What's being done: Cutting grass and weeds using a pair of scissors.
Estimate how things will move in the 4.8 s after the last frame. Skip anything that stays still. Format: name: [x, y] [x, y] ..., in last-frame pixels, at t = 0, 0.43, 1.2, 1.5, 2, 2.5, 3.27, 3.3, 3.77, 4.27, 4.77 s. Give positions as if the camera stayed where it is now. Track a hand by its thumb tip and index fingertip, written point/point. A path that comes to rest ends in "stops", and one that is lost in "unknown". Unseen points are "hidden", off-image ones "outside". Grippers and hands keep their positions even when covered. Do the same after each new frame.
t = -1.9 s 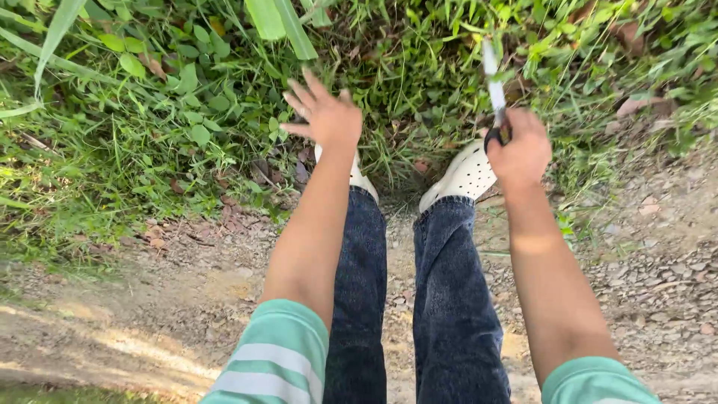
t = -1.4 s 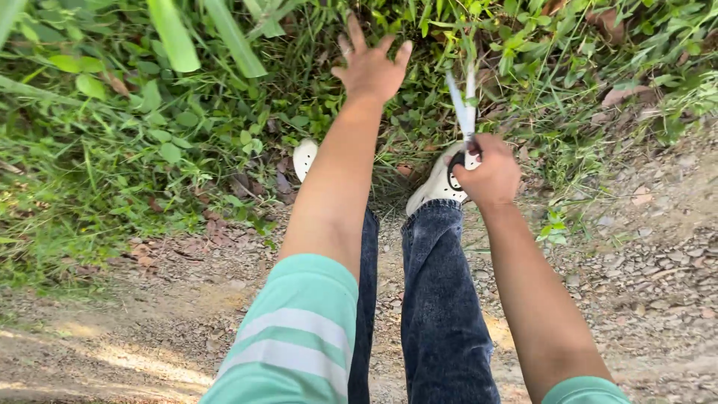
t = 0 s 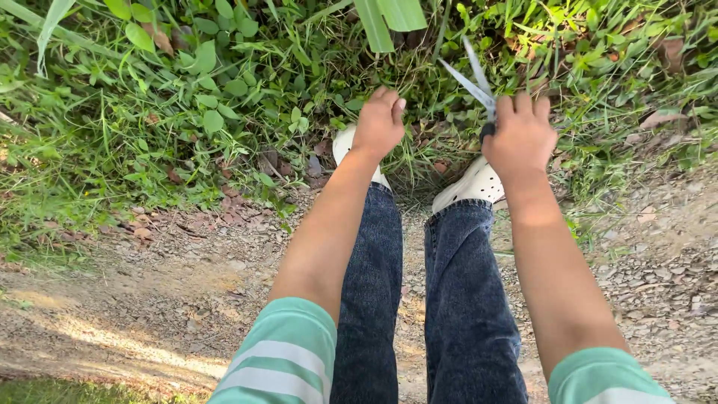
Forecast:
black-handled scissors: [490, 104] [447, 67] [425, 98] [486, 142] [565, 137] [505, 42] [546, 113] [545, 106] [577, 122] [592, 91] [560, 78]
left hand: [400, 101]/[396, 100] [406, 114]/[402, 115] [432, 119]/[427, 119] [426, 93]/[422, 95] [527, 29]/outside [472, 58]/[489, 52] [436, 81]/[446, 42] [437, 82]/[444, 36] [520, 14]/[515, 13] [508, 60]/[508, 65] [498, 82]/[504, 83]
right hand: [491, 131]/[498, 113] [461, 83]/[462, 70] [439, 123]/[435, 102] [475, 170]/[490, 152] [531, 148]/[556, 153] [492, 99]/[522, 63] [528, 127]/[557, 119] [529, 118]/[558, 109] [565, 145]/[570, 135] [589, 88]/[579, 97] [553, 61]/[544, 77]

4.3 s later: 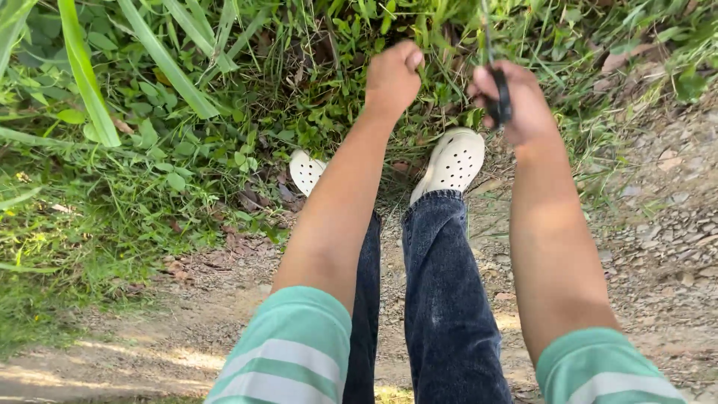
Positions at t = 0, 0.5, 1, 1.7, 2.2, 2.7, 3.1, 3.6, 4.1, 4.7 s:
black-handled scissors: [491, 70] [466, 61] [580, 227] hidden hidden outside outside hidden hidden hidden
thin grass sprig: [440, 50] [441, 49] [418, 71] hidden hidden hidden hidden hidden hidden hidden
left hand: [416, 55]/[420, 59] [412, 80]/[418, 79] [412, 138]/[412, 139] unknown
right hand: [483, 70]/[485, 78] [449, 49]/[453, 64] [603, 282]/[547, 241] unknown

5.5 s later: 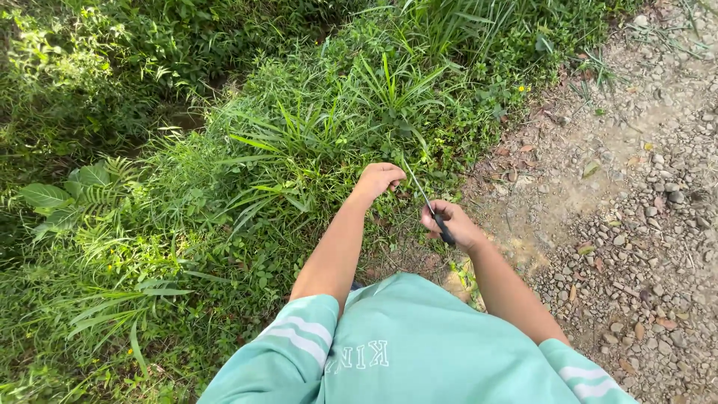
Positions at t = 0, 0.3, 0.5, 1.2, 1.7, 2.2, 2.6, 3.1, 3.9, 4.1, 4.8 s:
black-handled scissors: [431, 209] [427, 204] [430, 206] [438, 211] [488, 224] [507, 203] [538, 160] [566, 103] [591, 53] [572, 71] [531, 115]
left hand: [404, 175]/[405, 177] [406, 187]/[409, 186] [399, 189]/[401, 187] [416, 183]/[416, 182] [415, 179]/[399, 156] [437, 178]/[425, 162] [481, 138]/[475, 134] [502, 90]/[498, 92] [529, 69]/[526, 71] [522, 79]/[519, 82] [504, 109]/[509, 103]
right hand: [422, 216]/[425, 216] [418, 214]/[422, 213] [421, 216]/[423, 214] [428, 218]/[431, 217] [474, 244]/[479, 225] [501, 213]/[502, 204] [533, 161]/[533, 160] [560, 106]/[559, 105] [586, 59]/[586, 60] [570, 78]/[573, 76] [528, 120]/[534, 118]

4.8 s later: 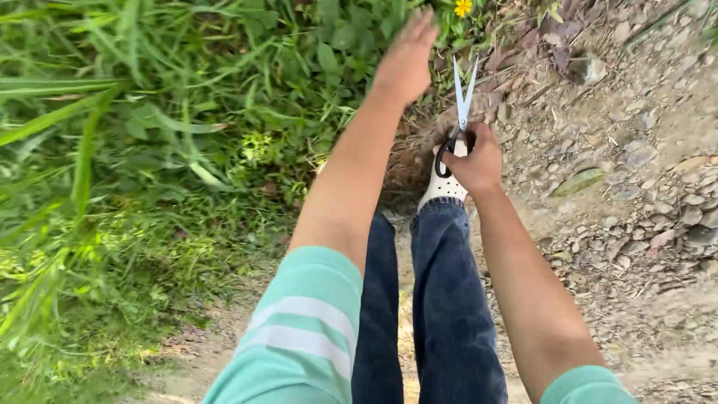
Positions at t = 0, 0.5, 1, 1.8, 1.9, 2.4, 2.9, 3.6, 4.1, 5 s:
black-handled scissors: [462, 121] [434, 128] [391, 70] [345, 79] [347, 80] [326, 70] [393, 112] [442, 115] [410, 120] [402, 137]
left hand: [408, 62]/[434, 27] [362, 75]/[360, 71] [370, 78]/[368, 78] [313, 94]/[311, 87] [311, 95]/[311, 86] [312, 89]/[309, 85] [316, 90]/[306, 84] [346, 97]/[341, 66] [358, 110]/[351, 107] [349, 126]/[354, 121]
right hand: [443, 149]/[466, 131] [428, 161]/[444, 131] [410, 91]/[403, 74] [368, 90]/[356, 77] [372, 98]/[358, 84] [349, 94]/[337, 68] [394, 145]/[396, 123] [433, 141]/[447, 117] [425, 137]/[418, 116] [418, 162]/[411, 143]

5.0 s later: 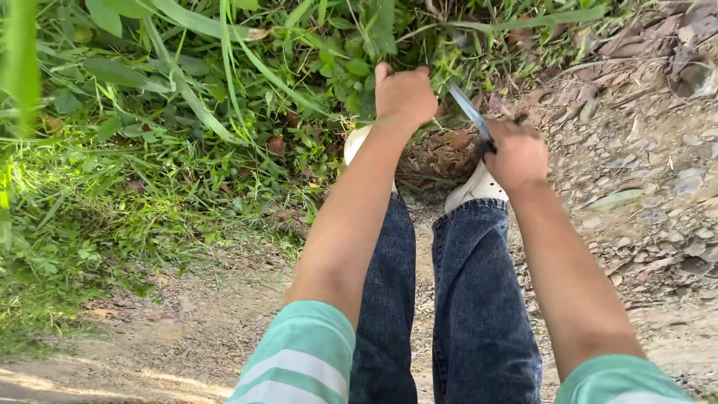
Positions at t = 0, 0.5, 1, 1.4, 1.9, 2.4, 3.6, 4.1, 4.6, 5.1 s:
black-handled scissors: [479, 121] [442, 69] [473, 116] [496, 149] [523, 120] [510, 142] [590, 130] [565, 39] [557, 50] hidden
leafy weed clump: [442, 65] [450, 94] [445, 116] [448, 121] hidden hidden hidden hidden hidden hidden
left hand: [419, 92]/[423, 88] [424, 99]/[424, 104] [427, 131]/[441, 109] [427, 145]/[447, 118] unknown
right hand: [490, 154]/[489, 131] [455, 129]/[464, 103] [473, 156]/[480, 130] [504, 173]/[502, 150] [515, 150]/[529, 129] [493, 171]/[513, 155] [559, 150]/[586, 140] [557, 78]/[584, 35] [558, 83]/[571, 46] [551, 40]/[564, 19]

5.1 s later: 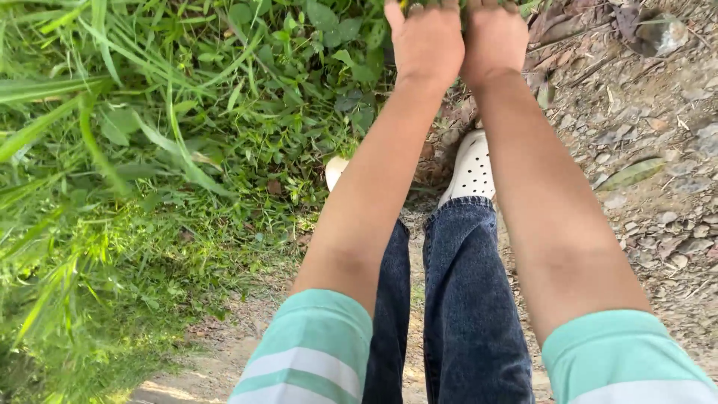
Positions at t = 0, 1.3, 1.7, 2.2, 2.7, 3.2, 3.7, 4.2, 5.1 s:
black-handled scissors: hidden [423, 52] [434, 139] [465, 247] hidden hidden hidden hidden hidden
left hand: [441, 30]/[446, 17] [325, 82]/[287, 63] [357, 93]/[347, 70] [382, 110]/[410, 116] unknown
right hand: [473, 39]/[477, 17] [410, 89]/[421, 67] [415, 173]/[429, 157] [430, 282]/[445, 248] unknown

